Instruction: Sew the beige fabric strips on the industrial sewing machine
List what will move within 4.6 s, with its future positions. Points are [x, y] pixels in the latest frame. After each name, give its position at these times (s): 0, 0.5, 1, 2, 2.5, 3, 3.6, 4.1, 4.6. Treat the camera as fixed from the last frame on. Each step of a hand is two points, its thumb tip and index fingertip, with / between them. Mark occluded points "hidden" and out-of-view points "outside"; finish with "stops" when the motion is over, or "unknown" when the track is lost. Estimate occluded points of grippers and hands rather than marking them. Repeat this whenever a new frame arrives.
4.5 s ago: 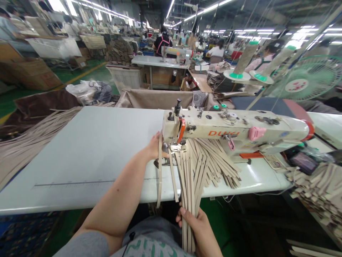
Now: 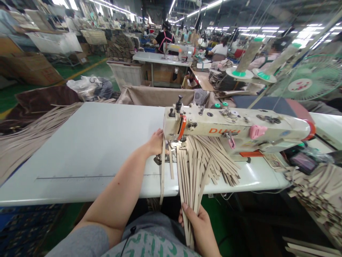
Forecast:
bundle of beige fabric strips: [190, 193] [187, 193] [189, 191] [184, 189] [184, 187] [184, 189] [188, 192] stops
looped beige fabric strip: [163, 168] [161, 167] [158, 166] [157, 166] [156, 167] [159, 166] [162, 166] [160, 161] [154, 165]
beige fabric strip: hidden [177, 181] [178, 179] [174, 179] [173, 178] [173, 178] [171, 163] [170, 153] hidden
right hand: [183, 200]/[182, 210] [180, 202]/[181, 214] [184, 198]/[179, 206] [177, 197]/[177, 207] [175, 193]/[175, 201] [175, 193]/[176, 203] [182, 202]/[176, 201] [180, 204]/[182, 213] [180, 205]/[182, 215]

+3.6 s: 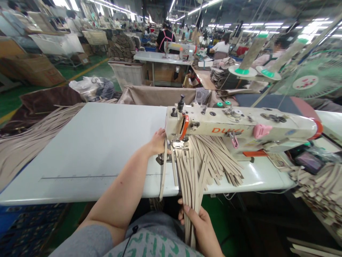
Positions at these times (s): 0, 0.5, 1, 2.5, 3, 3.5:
looped beige fabric strip: [165, 166] [162, 161] [157, 165] hidden hidden [159, 167]
beige fabric strip: [174, 163] [172, 152] hidden hidden hidden hidden
beige fabric strip: hidden hidden [181, 182] [176, 178] stops
left hand: [168, 152]/[171, 136] [169, 153]/[172, 134] [169, 145]/[170, 135] unknown
right hand: [185, 202]/[179, 202] [183, 204]/[185, 214] [183, 205]/[185, 215] [179, 196]/[182, 200] stops

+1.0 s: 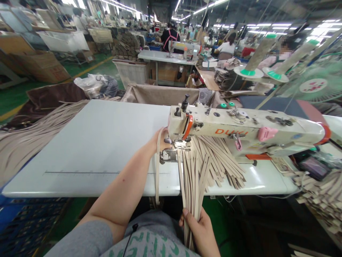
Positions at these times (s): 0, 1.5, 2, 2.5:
beige fabric strip: [182, 182] [177, 178] stops
right hand: [184, 206]/[185, 216] [180, 196]/[182, 200] stops

